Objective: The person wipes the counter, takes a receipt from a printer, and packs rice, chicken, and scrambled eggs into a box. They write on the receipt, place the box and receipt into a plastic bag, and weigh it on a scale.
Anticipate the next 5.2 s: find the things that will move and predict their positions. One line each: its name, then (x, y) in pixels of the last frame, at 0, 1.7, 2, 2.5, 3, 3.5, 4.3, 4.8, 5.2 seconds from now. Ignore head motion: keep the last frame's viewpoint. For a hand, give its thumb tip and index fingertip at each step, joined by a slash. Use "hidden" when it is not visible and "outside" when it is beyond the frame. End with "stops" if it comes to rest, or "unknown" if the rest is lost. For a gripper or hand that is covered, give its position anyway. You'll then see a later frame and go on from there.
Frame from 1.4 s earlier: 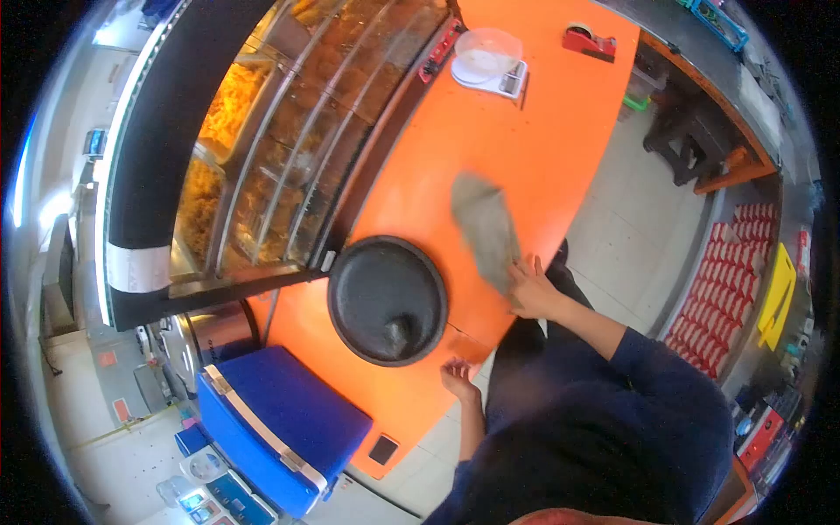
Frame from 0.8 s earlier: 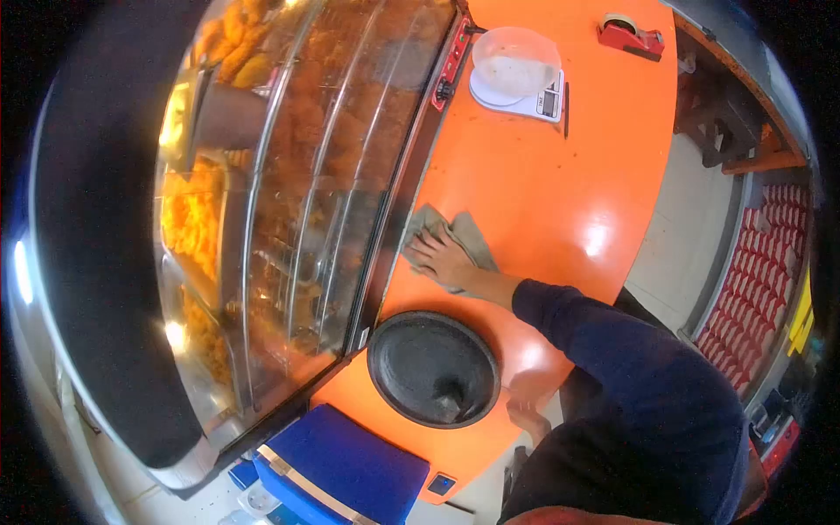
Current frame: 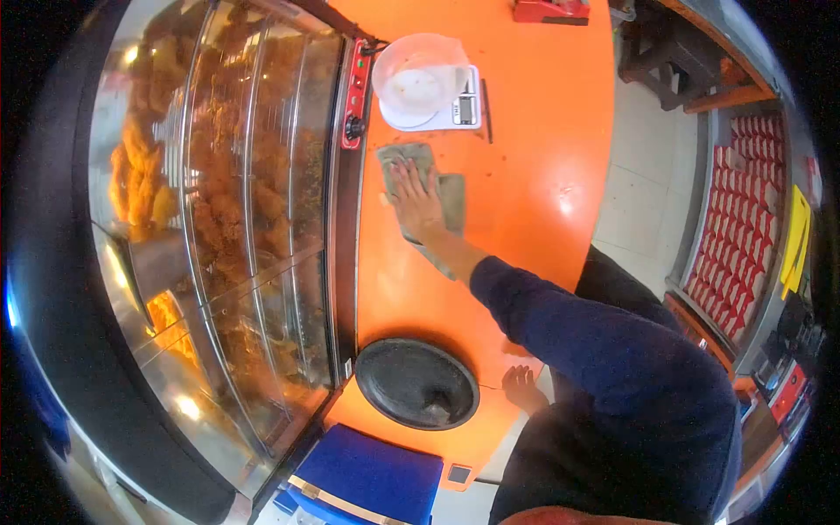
grey-green cloth: (427, 203) (505, 283) (530, 176) (609, 81) (552, 76) stops
black pen: (487, 110) (487, 110) (487, 110) (487, 110) (488, 183) (465, 324) hidden hidden hidden
clear plastic bowl: (420, 79) (420, 79) (420, 79) (420, 79) (420, 79) (424, 73) (649, 452) (696, 449) (698, 431)
left hand: (506, 370)/(511, 363) (481, 383)/(489, 377) (472, 330)/(479, 322) (502, 133)/(486, 135) (508, 193)/(501, 199) (486, 336)/(481, 347) (663, 464)/(655, 453) (711, 440)/(703, 432) (706, 434)/(699, 421)
right hand: (392, 193)/(394, 163) (515, 307)/(499, 294) (535, 188)/(525, 172) (615, 52)/(607, 50) (480, 60)/(489, 54) (467, 92)/(466, 74) (633, 457)/(621, 461) (660, 479)/(659, 475) (684, 467)/(686, 468)

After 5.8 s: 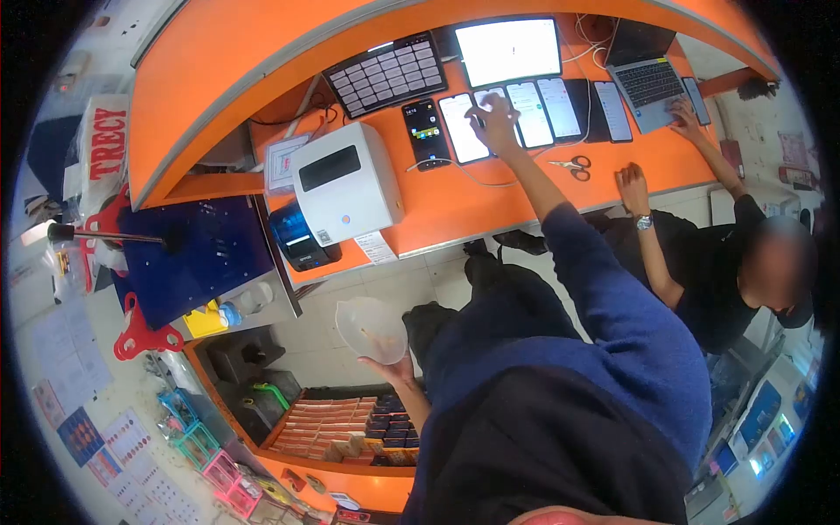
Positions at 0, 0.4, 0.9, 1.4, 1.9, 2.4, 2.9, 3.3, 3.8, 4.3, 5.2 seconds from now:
clear plastic bowl: (371, 329) (369, 325) (364, 324) (350, 375) (353, 429) (352, 421) (353, 454) (400, 483) (407, 492) stops
printed paper receipt: hidden hidden hidden (290, 237) (290, 237) (290, 237) (292, 232) (286, 232) (275, 245) (264, 273) (282, 388)
left hand: (357, 357)/(370, 328) (357, 353)/(369, 327) (351, 355)/(363, 330) (343, 408)/(347, 383) (348, 456)/(349, 436) (342, 450)/(346, 430) (344, 467)/(343, 451) (357, 463)/(357, 450) (361, 454)/(360, 447) (320, 319)/(310, 310) (294, 381)/(292, 372)
right hand: (471, 120)/(467, 116) (480, 134)/(473, 119) (466, 176)/(461, 161) (345, 286)/(333, 280) (314, 241)/(283, 198) (321, 236)/(280, 201) (302, 223)/(283, 201) (285, 217)/(270, 204) (273, 224)/(267, 213) (274, 271)/(267, 268) (271, 385)/(269, 385)

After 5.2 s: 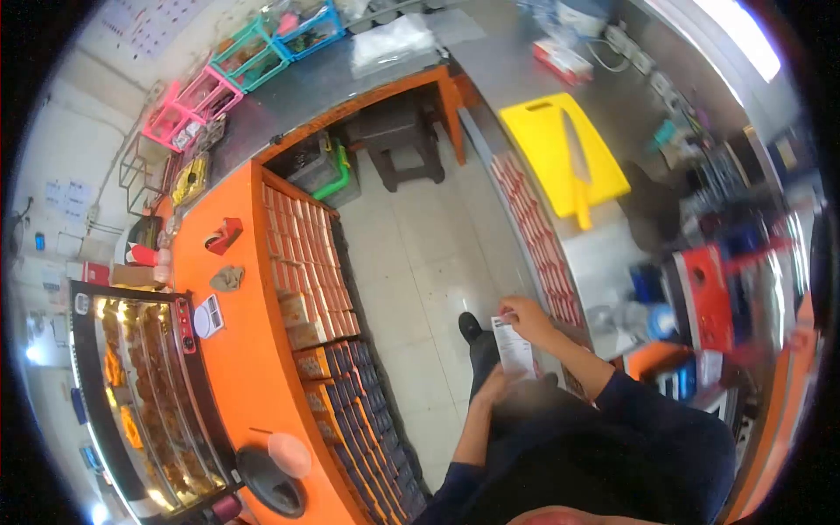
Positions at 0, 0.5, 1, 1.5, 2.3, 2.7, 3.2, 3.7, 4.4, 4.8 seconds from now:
printed paper receipt: (513, 348) (442, 294) (431, 272) (360, 168) (278, 134) (267, 133) (237, 75) (265, 109) (240, 174) (216, 240)
red and white takeaway box: hidden (503, 175) (509, 163) (400, 151) (297, 99) (290, 99) (287, 92) stops
left hand: (525, 367)/(526, 351) (448, 294)/(454, 294) (446, 281)/(443, 276) (401, 164)/(375, 168) (273, 129)/(280, 130) (270, 120)/(274, 129) (245, 68)/(247, 73) (259, 107)/(267, 108) (242, 163)/(247, 168) (216, 237)/(223, 240)
right hand: (503, 316)/(503, 311) (485, 193)/(484, 188) (495, 176)/(496, 168) (403, 147)/(398, 150) (303, 76)/(304, 78) (330, 28)/(333, 28) (253, 66)/(251, 64) (267, 99)/(261, 101) (222, 148)/(217, 149) (209, 225)/(210, 220)

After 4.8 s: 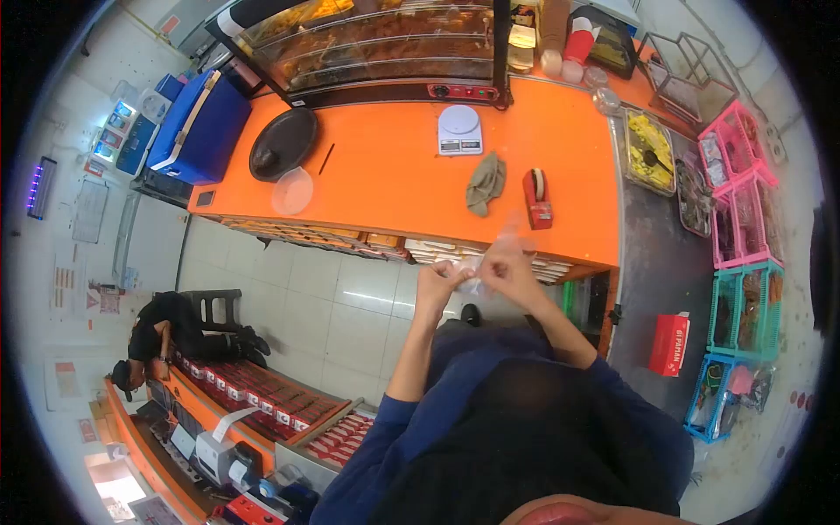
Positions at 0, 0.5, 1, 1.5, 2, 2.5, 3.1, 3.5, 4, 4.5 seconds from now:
printed paper receipt: (459, 272) (439, 198) (439, 151) (455, 100) (494, 98) (512, 89) (375, 94) (368, 87) (375, 29) (416, 25)
sliding glass warmer door: (433, 42) (433, 42) (433, 42) (433, 42) (433, 42) (433, 42) (433, 42) (433, 42) (354, 33) (382, 36)
left hand: (469, 266)/(459, 278) (453, 199)/(448, 203) (450, 153)/(445, 157) (471, 108)/(466, 108) (504, 112)/(501, 107) (524, 108)/(520, 106) (387, 96)/(388, 92) (372, 94)/(372, 79) (395, 31)/(389, 28) (437, 38)/(426, 32)
right hand: (480, 273)/(492, 271) (460, 201)/(473, 203) (464, 153)/(467, 150) (481, 114)/(476, 103) (481, 133)/(473, 119) (477, 53)/(484, 33) (445, 49)/(441, 39) (444, 50)/(439, 31) (445, 40)/(453, 39) (567, 120)/(558, 116)

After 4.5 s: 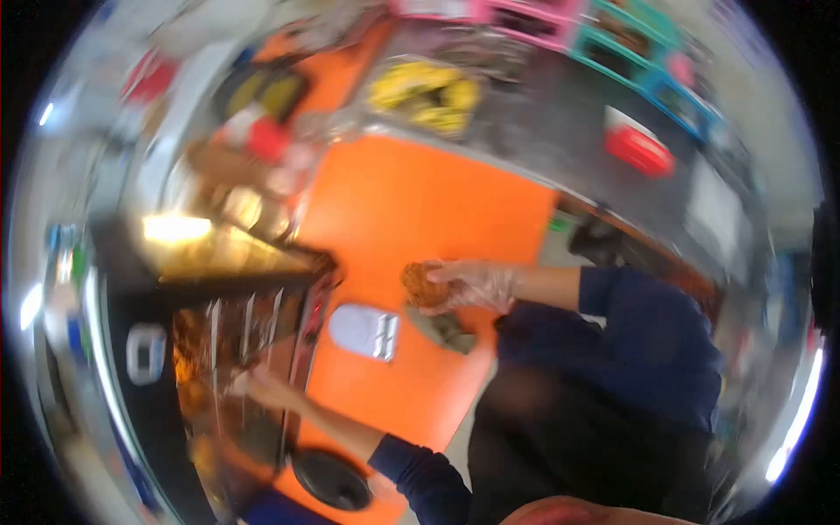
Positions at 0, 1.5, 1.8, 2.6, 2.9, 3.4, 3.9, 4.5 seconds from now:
printed paper receipt: (238, 382) (369, 493) outside outside outside hidden hidden outside
sliding glass warmer door: (243, 407) (243, 311) (243, 311) (243, 311) (243, 311) (243, 311) hidden hidden
left hand: (257, 362)/(244, 367) (376, 489)/(359, 487) outside outside outside outside outside outside
right hand: (431, 269)/(412, 266) (619, 191)/(620, 185) (478, 267)/(483, 269) outside outside outside outside outside

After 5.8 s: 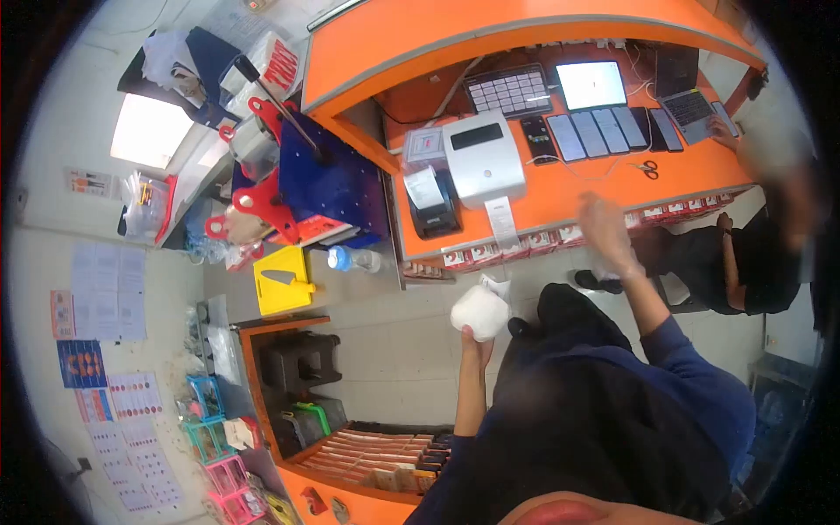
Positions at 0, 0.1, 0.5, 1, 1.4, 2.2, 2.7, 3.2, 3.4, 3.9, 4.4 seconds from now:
printed paper receipt: (495, 285) (477, 264) (425, 220) (419, 217) (431, 203) (427, 216) (427, 213) (426, 212) (426, 215) (415, 223) (363, 301)
white wrapped rice portion: (479, 314) (453, 284) (411, 228) (406, 220) (419, 204) (415, 220) (416, 218) (416, 216) (415, 219) (402, 227) (363, 284)
left hand: (469, 325)/(472, 293) (437, 303)/(452, 268) (390, 268)/(402, 230) (388, 258)/(396, 225) (396, 238)/(407, 210) (391, 257)/(403, 221) (391, 252)/(403, 221) (393, 249)/(403, 220) (392, 252)/(402, 224) (382, 263)/(391, 232) (396, 299)/(374, 299)
right hand: (581, 208)/(582, 193) (574, 170)/(574, 154) (491, 91)/(479, 77) (496, 94)/(489, 82) (502, 99)/(491, 84) (503, 104)/(490, 95) (488, 102)/(472, 88) (491, 103)/(476, 90) (503, 115)/(491, 106) (512, 110)/(499, 101) (375, 271)/(366, 242)

